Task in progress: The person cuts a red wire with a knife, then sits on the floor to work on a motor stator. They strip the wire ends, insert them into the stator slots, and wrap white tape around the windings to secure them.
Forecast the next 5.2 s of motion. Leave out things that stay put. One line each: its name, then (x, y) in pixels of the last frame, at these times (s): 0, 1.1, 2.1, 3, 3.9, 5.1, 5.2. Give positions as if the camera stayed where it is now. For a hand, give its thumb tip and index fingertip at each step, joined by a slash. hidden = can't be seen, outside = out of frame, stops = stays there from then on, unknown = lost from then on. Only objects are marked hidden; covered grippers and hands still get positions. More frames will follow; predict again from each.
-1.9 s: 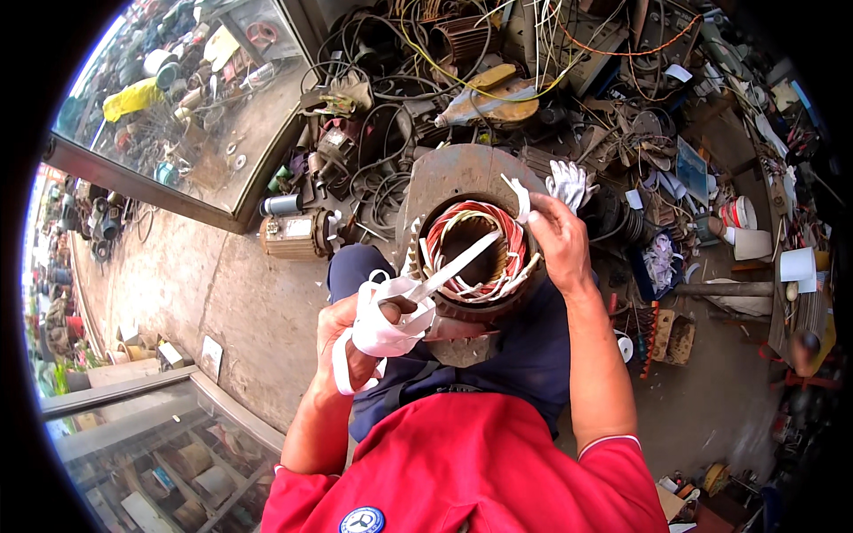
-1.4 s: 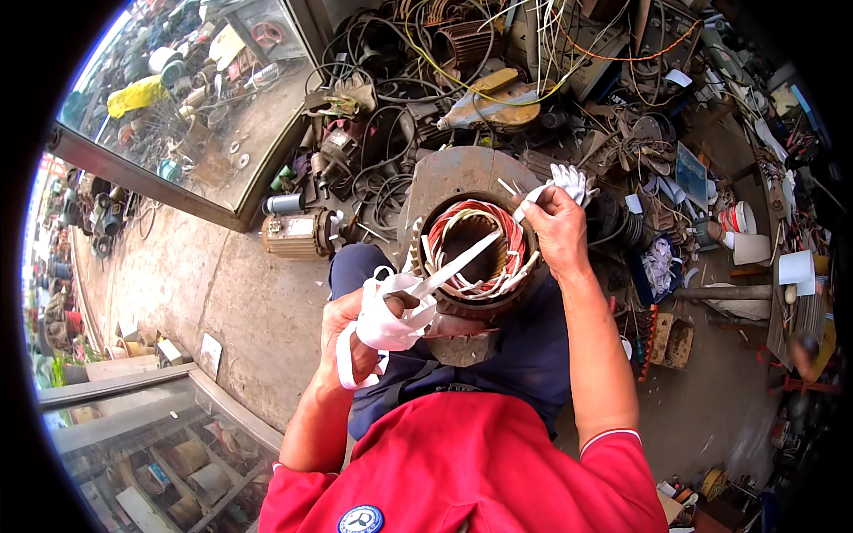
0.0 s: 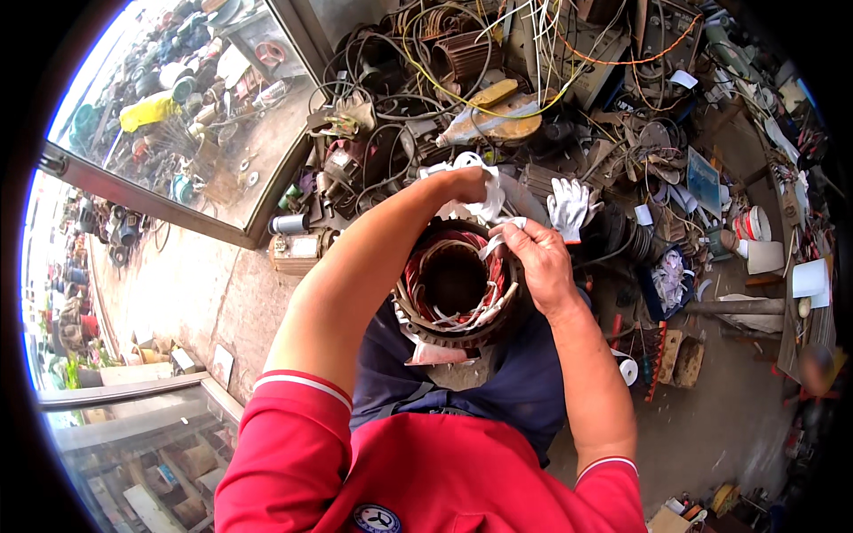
left hand: (473, 193)/(487, 179) (476, 228)/(482, 208) (485, 225)/(483, 220) (489, 254)/(490, 244) (479, 244)/(480, 219) (492, 239)/(494, 224) (492, 240)/(496, 223)
right hand: (507, 226)/(491, 237) (500, 225)/(502, 218) (501, 231)/(505, 222) (505, 238)/(505, 225) stops

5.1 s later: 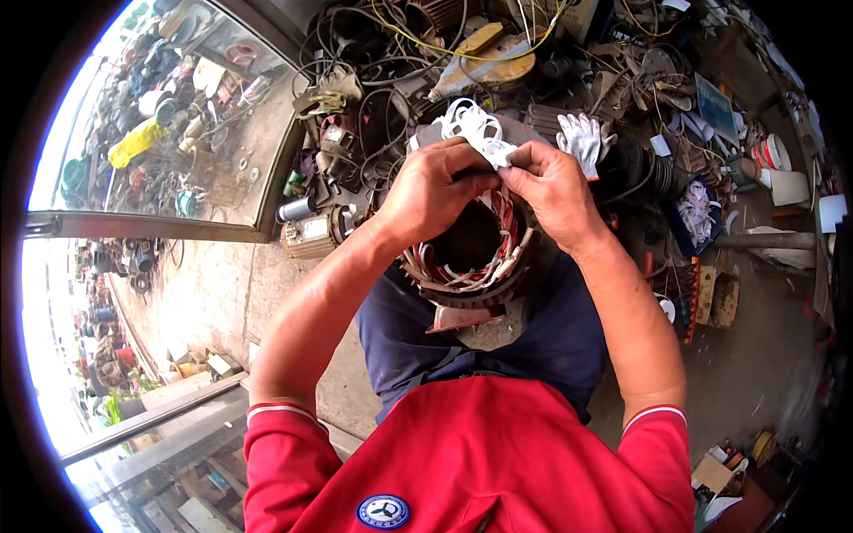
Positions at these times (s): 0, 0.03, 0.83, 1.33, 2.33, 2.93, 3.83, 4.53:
long white binding tape: (476, 133) (476, 133) (484, 131) (481, 128) (478, 144) (478, 155) (488, 139) (498, 162)
left hand: (494, 186)/(494, 168) (493, 186)/(495, 168) (496, 195)/(488, 195) (493, 198)/(497, 185) (418, 153)/(417, 151) (448, 191)/(457, 185) (338, 69)/(342, 73) (514, 103)/(513, 100)
right hand: (501, 170)/(499, 169) (501, 169)/(499, 168) (536, 163)/(535, 170) (572, 177)/(564, 180) (605, 237)/(604, 231) (607, 255)/(614, 241) (594, 224)/(595, 217) (545, 157)/(547, 119)

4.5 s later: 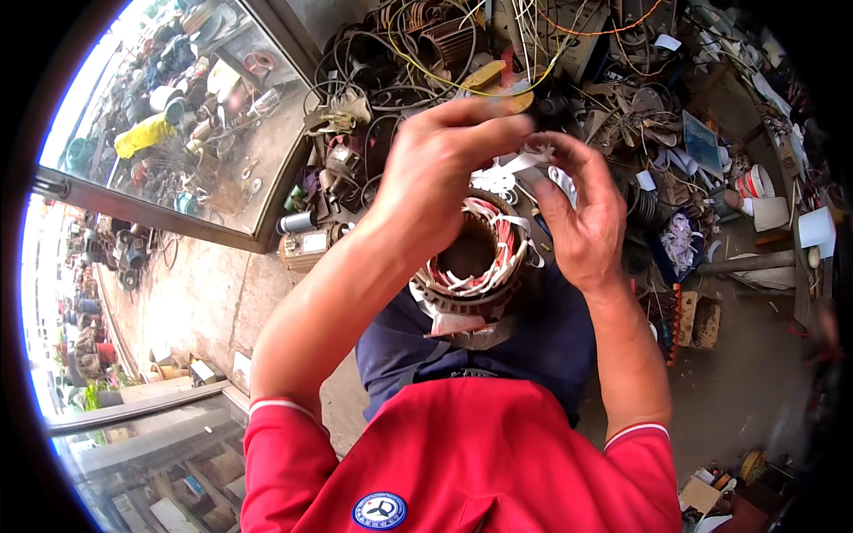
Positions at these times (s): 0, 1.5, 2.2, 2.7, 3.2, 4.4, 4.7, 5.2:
long white binding tape: (507, 173) (411, 189) (438, 176) (482, 169) (479, 149) (443, 170) (446, 168) (493, 165)
short thin red wire: hidden (495, 375) (502, 342) (523, 315) (552, 272) (540, 225) (517, 212) (498, 226)
left hand: (525, 125)/(522, 124) (473, 370)/(486, 363) (479, 334)/(484, 331) (482, 317)/(484, 310) (506, 195)/(500, 189) (374, 259)/(368, 250) (354, 251)/(351, 240) (472, 252)/(471, 249)
right hand: (544, 173)/(546, 143) (519, 390)/(529, 388) (524, 364)/(540, 365) (564, 356)/(587, 358) (555, 307)/(574, 319) (554, 208)/(562, 215) (526, 222)/(534, 213) (520, 225)/(525, 217)

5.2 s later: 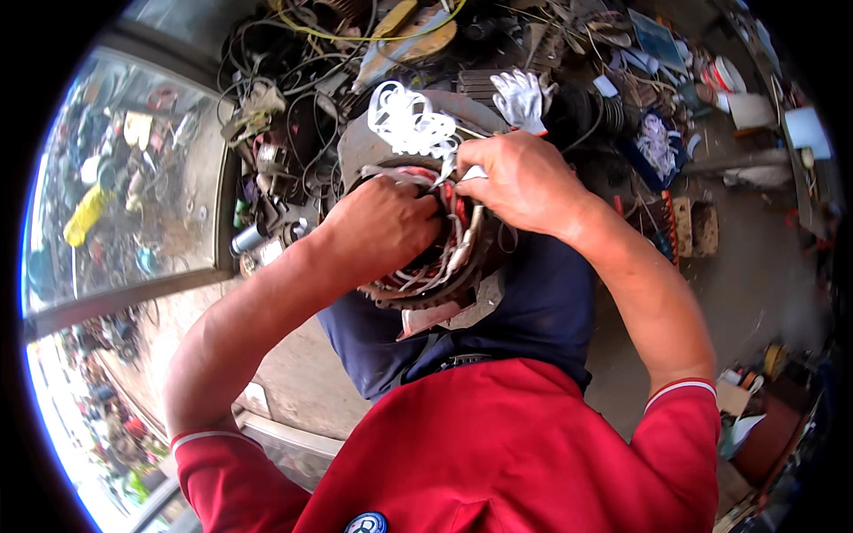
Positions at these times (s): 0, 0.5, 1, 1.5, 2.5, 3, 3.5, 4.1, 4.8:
long white binding tape: (413, 123) (474, 114) (443, 124) (378, 141) (344, 380) (203, 429) (193, 484) (176, 476) (165, 460)
short thin red wire: (438, 199) (417, 228) (395, 260) hidden hidden hidden hidden hidden hidden
left hand: (419, 234)/(418, 229) (405, 256)/(410, 239) (380, 253)/(373, 247) (119, 500)/(125, 498) (365, 388)/(362, 335) (166, 422)/(146, 414) (142, 448)/(127, 453) (171, 466)/(150, 444) (156, 404)/(141, 402)
right hand: (467, 186)/(471, 174) (541, 222)/(535, 204) (525, 154)/(526, 133) (355, 283)/(365, 277) outside/(270, 527) (290, 368)/(291, 361) (340, 307)/(360, 303) (352, 290)/(363, 277) (291, 353)/(303, 340)

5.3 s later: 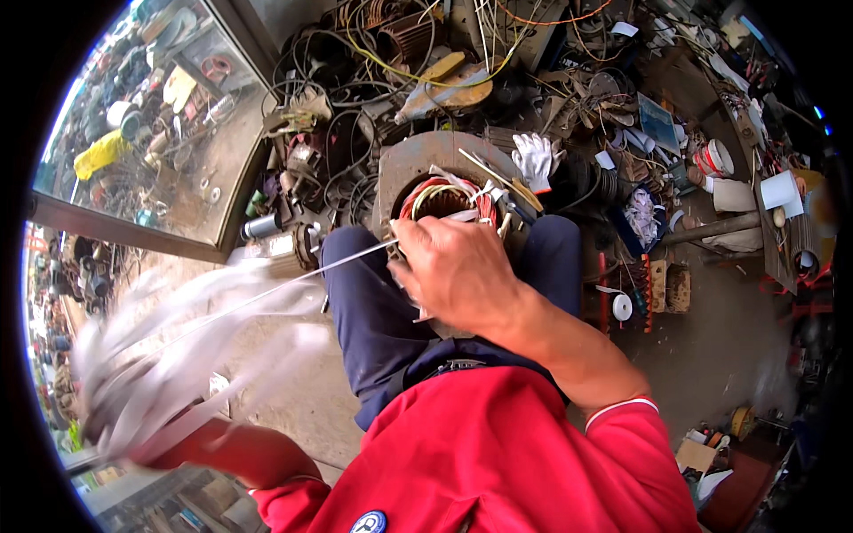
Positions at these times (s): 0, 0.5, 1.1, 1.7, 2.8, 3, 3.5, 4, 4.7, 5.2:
long white binding tape: (180, 353) (382, 306) (212, 400) (366, 400) (536, 323) (537, 320) (540, 322) (540, 322) (540, 330) (538, 329)
left hand: (139, 371)/(132, 359) (361, 311)/(374, 296) (135, 432)/(150, 418) (425, 417)/(464, 342) (552, 377)/(548, 368) (540, 354)/(545, 340) (537, 346)/(550, 328) (491, 343)/(504, 296) (466, 337)/(474, 280) (439, 312)/(442, 295)
right hand: (403, 257)/(416, 248) (303, 471)/(264, 441) (382, 257)/(399, 261) (746, 284)/(735, 279) (483, 202)/(509, 163) (485, 199)/(495, 173) (519, 194)/(522, 177) (455, 342)/(456, 328) (450, 339)/(444, 333) (469, 323)/(464, 314)

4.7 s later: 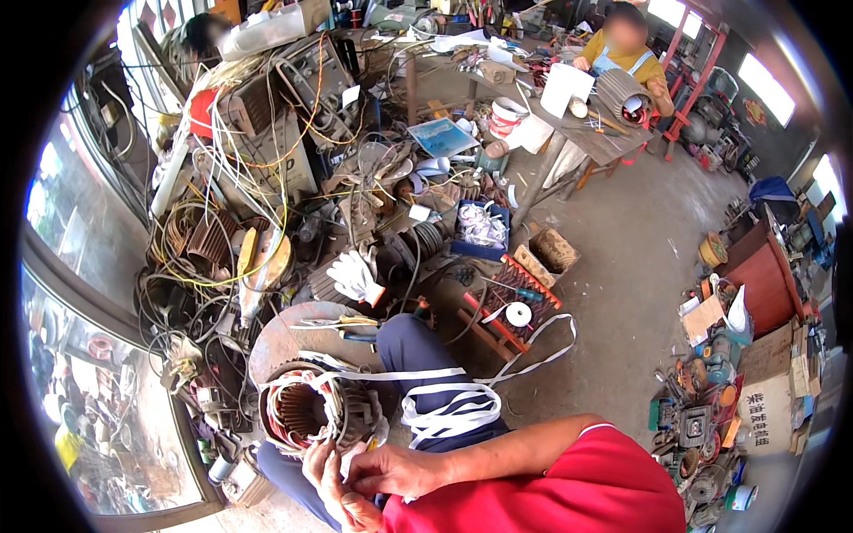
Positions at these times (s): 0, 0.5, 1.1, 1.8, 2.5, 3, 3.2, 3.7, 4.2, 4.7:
short thin red wire: hidden hidden hidden (382, 481) (371, 474) (366, 459) (360, 365) (355, 368) (340, 386) (327, 403)
left hand: (352, 488)/(330, 448) (347, 470)/(340, 458) (328, 480)/(335, 472) (374, 489)/(380, 479) (369, 483)/(372, 473) (357, 469)/(355, 458) (328, 435)/(318, 423) (315, 369)/(311, 364) (224, 382)/(221, 367) (278, 443)/(267, 437)
right hand: (354, 490)/(350, 487) (360, 470)/(356, 465) (374, 483)/(370, 479) (394, 482)/(396, 465) (386, 479)/(376, 463) (389, 456)/(389, 442) (403, 371)/(409, 364) (389, 385)/(393, 378) (354, 401)/(354, 400) (342, 412)/(336, 414)

